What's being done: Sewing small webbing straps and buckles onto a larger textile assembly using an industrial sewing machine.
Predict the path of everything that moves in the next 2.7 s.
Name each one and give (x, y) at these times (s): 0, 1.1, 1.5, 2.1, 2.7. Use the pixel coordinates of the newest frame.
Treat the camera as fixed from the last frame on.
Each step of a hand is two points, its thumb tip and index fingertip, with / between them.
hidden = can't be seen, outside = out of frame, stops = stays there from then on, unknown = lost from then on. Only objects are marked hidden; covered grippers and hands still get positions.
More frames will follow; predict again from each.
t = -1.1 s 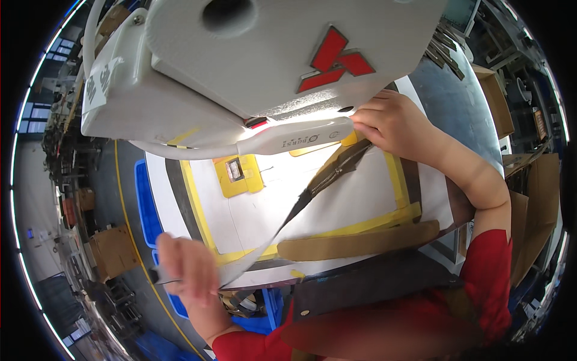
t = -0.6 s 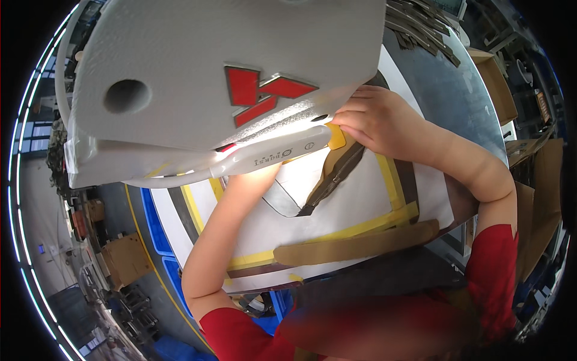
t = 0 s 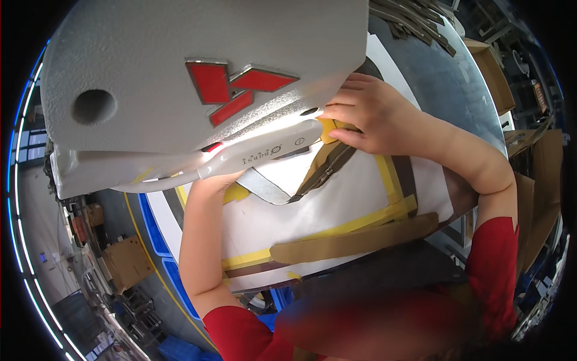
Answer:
olive and gray webbing strap: (302, 190) (304, 189) (309, 189) (319, 190) (319, 189)
left hand: (257, 149)/(249, 136) (286, 151)/(279, 133) (301, 156)/(307, 129) (309, 160)/(306, 127) (310, 158)/(308, 131)

